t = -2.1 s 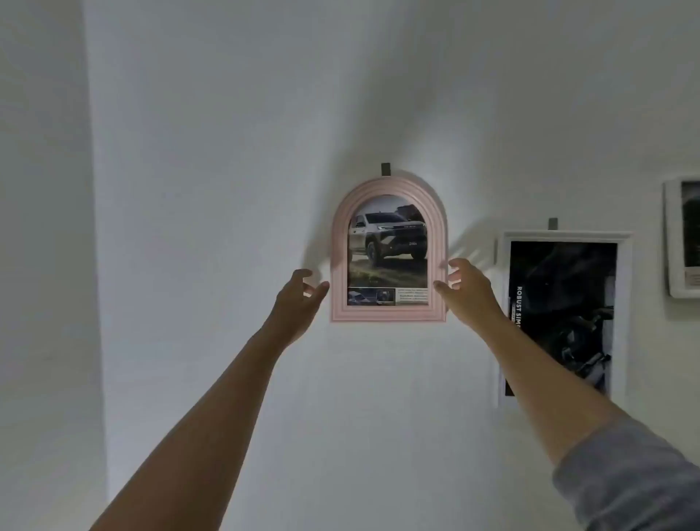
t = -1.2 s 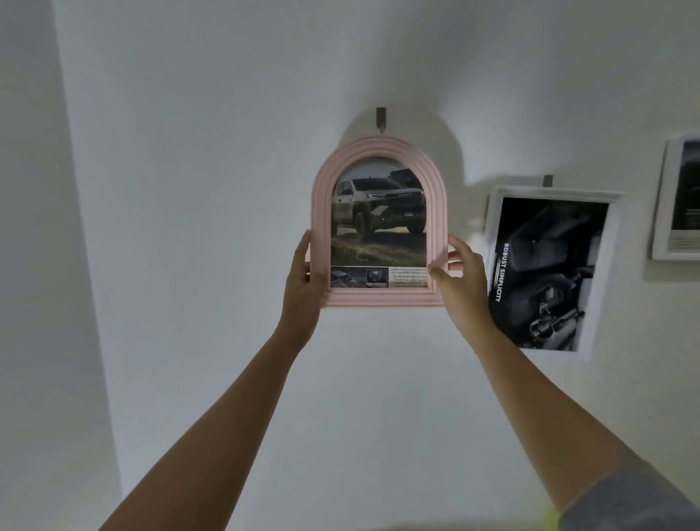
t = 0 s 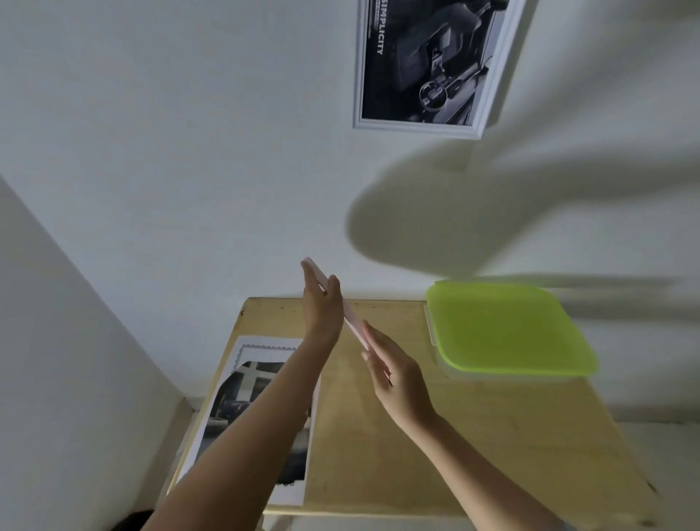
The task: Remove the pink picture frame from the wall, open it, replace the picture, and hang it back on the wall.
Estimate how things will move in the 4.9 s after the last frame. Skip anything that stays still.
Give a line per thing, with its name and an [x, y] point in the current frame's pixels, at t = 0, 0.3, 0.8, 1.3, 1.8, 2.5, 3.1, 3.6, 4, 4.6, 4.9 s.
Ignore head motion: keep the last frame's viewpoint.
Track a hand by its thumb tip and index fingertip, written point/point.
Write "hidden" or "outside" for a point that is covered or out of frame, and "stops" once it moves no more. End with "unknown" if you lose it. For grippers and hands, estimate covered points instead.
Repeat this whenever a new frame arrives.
pink arched picture frame: [345, 310] [336, 350] [366, 415] [385, 425] [377, 425] stops
brown arched backing board: hidden [337, 348] [366, 414] [385, 423] [383, 420] [381, 417] [396, 429] [405, 435] [480, 454] [489, 457] [505, 459]
left hand: [329, 278]/[304, 258] [291, 302]/[294, 293] [318, 364]/[323, 353] [347, 385]/[336, 368] [377, 468]/[329, 403] [380, 486]/[324, 412] [380, 487]/[325, 413] [369, 492]/[321, 420] stops
right hand: [368, 350]/[364, 314] [361, 368]/[356, 346] [407, 407]/[410, 384] [425, 425]/[433, 399] [385, 374]/[387, 355] [364, 358]/[372, 347] [416, 399]/[438, 373] [436, 437]/[455, 412] [519, 459]/[539, 441] [438, 457]/[451, 422] [454, 466]/[461, 429]

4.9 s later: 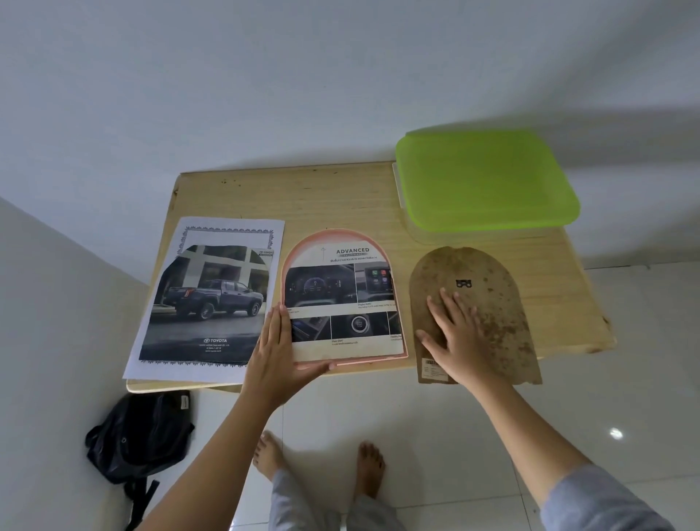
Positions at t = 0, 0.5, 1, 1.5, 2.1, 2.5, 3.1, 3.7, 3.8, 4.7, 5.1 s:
arched picture with silver truck and dashboard reverse: [341, 301] [341, 301] [341, 301] [335, 303] [346, 303] [349, 298] [420, 284] [533, 308] [532, 308] [549, 306] [559, 302]
left hand: [332, 363]/[281, 304] [334, 363]/[280, 304] [332, 361]/[281, 306] [332, 364]/[282, 306] [330, 361]/[283, 305] [323, 351]/[282, 303] [406, 314]/[371, 278] [533, 334]/[495, 293] [534, 329]/[500, 294] [536, 329]/[479, 292] [481, 313]/[459, 289]
right hand: [419, 329]/[429, 294] [381, 319]/[384, 290] [349, 313]/[378, 283] [359, 315]/[376, 291] [378, 303]/[381, 280] [380, 305]/[384, 274] [473, 296]/[477, 264] [600, 309]/[594, 282] [598, 311]/[593, 287] [551, 322]/[543, 292] [537, 301]/[527, 282]

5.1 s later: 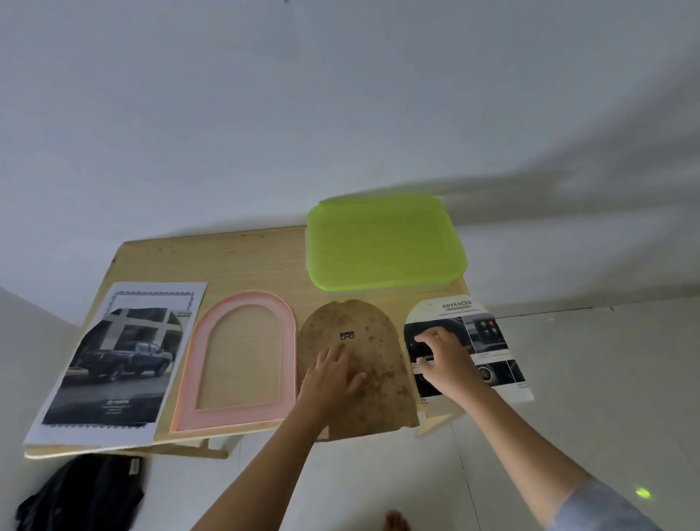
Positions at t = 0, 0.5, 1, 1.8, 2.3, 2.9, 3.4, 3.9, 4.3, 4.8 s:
arched picture of dark blue pickup truck: [118, 366] [118, 366] [118, 366] [118, 366] [113, 366] [92, 335] [81, 323] [148, 334] [242, 366] [240, 367]
left hand: [360, 368]/[348, 344] [138, 365]/[133, 346] [84, 405]/[76, 370] [95, 403]/[88, 374] [86, 404]/[83, 369] [106, 363]/[95, 320] [15, 349]/[34, 306] [60, 352]/[76, 310] [181, 383]/[188, 356] [203, 386]/[185, 363]
right hand: [417, 355]/[412, 336] [203, 327]/[201, 314] [151, 333]/[160, 308] [146, 326]/[152, 301] [162, 335]/[164, 316] [131, 303]/[142, 283] [112, 311]/[128, 299] [178, 338]/[210, 318] [270, 372]/[292, 338] [259, 372]/[280, 336]

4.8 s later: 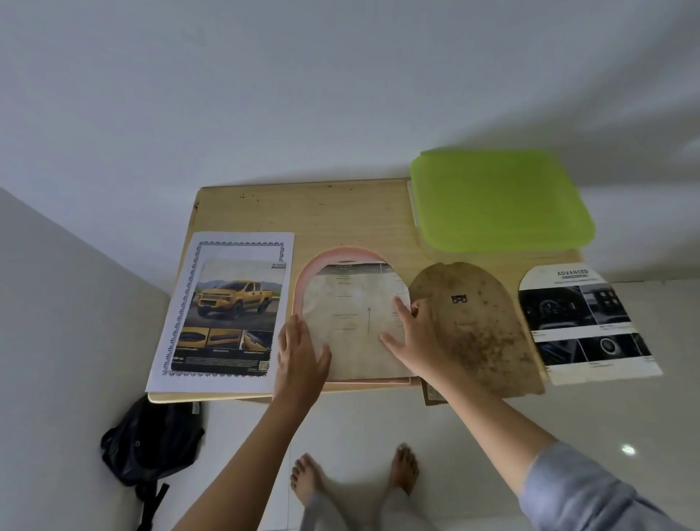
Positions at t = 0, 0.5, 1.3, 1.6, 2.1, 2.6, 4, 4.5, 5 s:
brown arched backing board: [474, 332] [474, 332] [474, 332] [474, 332] [474, 332] [467, 332] [400, 326] [346, 321] [350, 317]
arched picture of dark blue pickup truck: [357, 322] [349, 320] [346, 316] [337, 316] [337, 316] [337, 316] [337, 316] hidden hidden
left hand: [325, 340]/[301, 315] [320, 342]/[294, 316] [328, 346]/[300, 307] [345, 322]/[318, 293] [476, 346]/[449, 318] [475, 348]/[449, 314] [379, 329]/[345, 286] [321, 327]/[294, 294] [330, 325]/[301, 290]
right hand: [380, 329]/[396, 294] [369, 327]/[390, 295] [351, 340]/[361, 314] [394, 327]/[394, 303] [478, 293]/[493, 265] [473, 290]/[486, 270] [453, 328]/[462, 297] [389, 307]/[400, 281] [386, 311]/[404, 289]

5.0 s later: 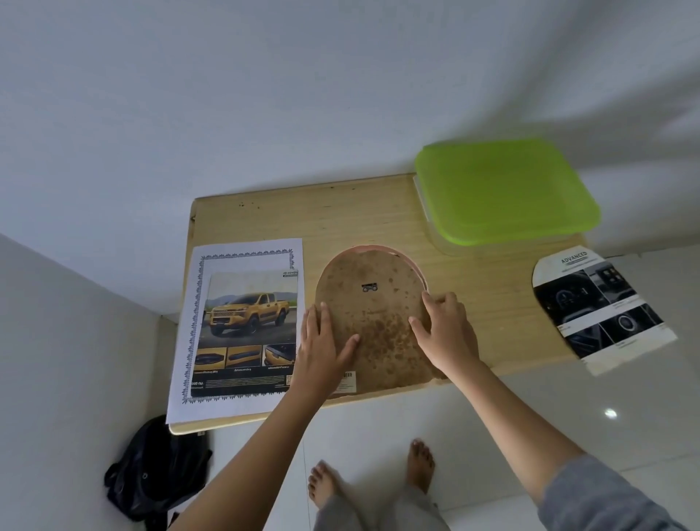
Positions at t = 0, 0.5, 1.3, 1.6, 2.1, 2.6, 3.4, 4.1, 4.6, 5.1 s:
left hand: [358, 333]/[322, 300] [350, 331]/[315, 302] [356, 334]/[317, 306] [357, 333]/[321, 306] [352, 327]/[317, 303] [360, 354]/[318, 313] [357, 352]/[321, 313] [351, 370]/[317, 316] [352, 368]/[318, 316] [366, 361]/[319, 317]
right hand: [413, 312]/[426, 288] [416, 318]/[425, 288] [424, 326]/[432, 295] [420, 329]/[430, 295] [406, 319]/[418, 287] [418, 353]/[431, 305] [395, 359]/[434, 303] [364, 367]/[433, 313] [367, 364]/[429, 314] [407, 365]/[428, 316]

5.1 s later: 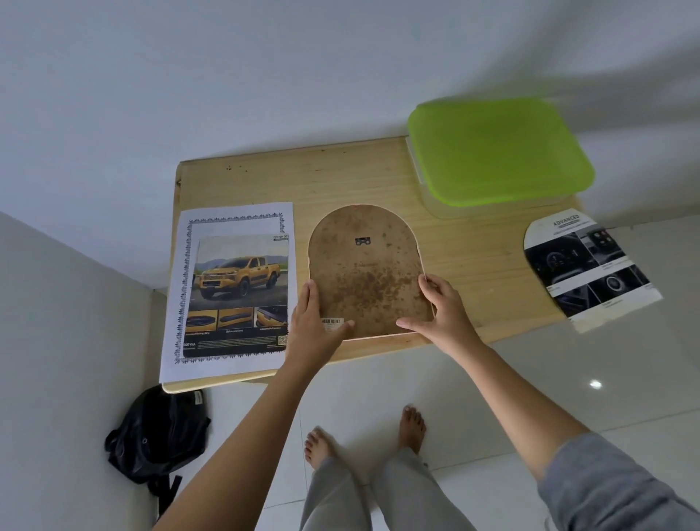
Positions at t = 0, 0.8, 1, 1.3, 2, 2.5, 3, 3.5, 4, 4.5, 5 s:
pink arched picture frame: [366, 273] [364, 273] [364, 273] [364, 273] [365, 274] [351, 211] [273, 202] [210, 132] outside hidden hidden
brown arched backing board: [366, 273] [364, 273] [364, 273] [364, 273] [365, 274] [348, 216] hidden hidden hidden hidden hidden
arched picture of dark blue pickup truck: hidden hidden hidden hidden hidden hidden [268, 198] [204, 121] outside hidden hidden
left hand: [356, 318]/[310, 277] [359, 297]/[338, 272] [359, 297]/[338, 272] [360, 299]/[340, 277] [360, 304]/[338, 272] [341, 134]/[313, 100] [202, 169]/[186, 140] [65, 42]/[67, 23] outside unknown
right hand: [397, 322]/[418, 275] [386, 301]/[396, 277] [389, 300]/[394, 267] [405, 300]/[423, 268] [419, 280]/[424, 259] [382, 231]/[382, 186] [269, 254]/[262, 226] [278, 117]/[280, 80] outside unknown

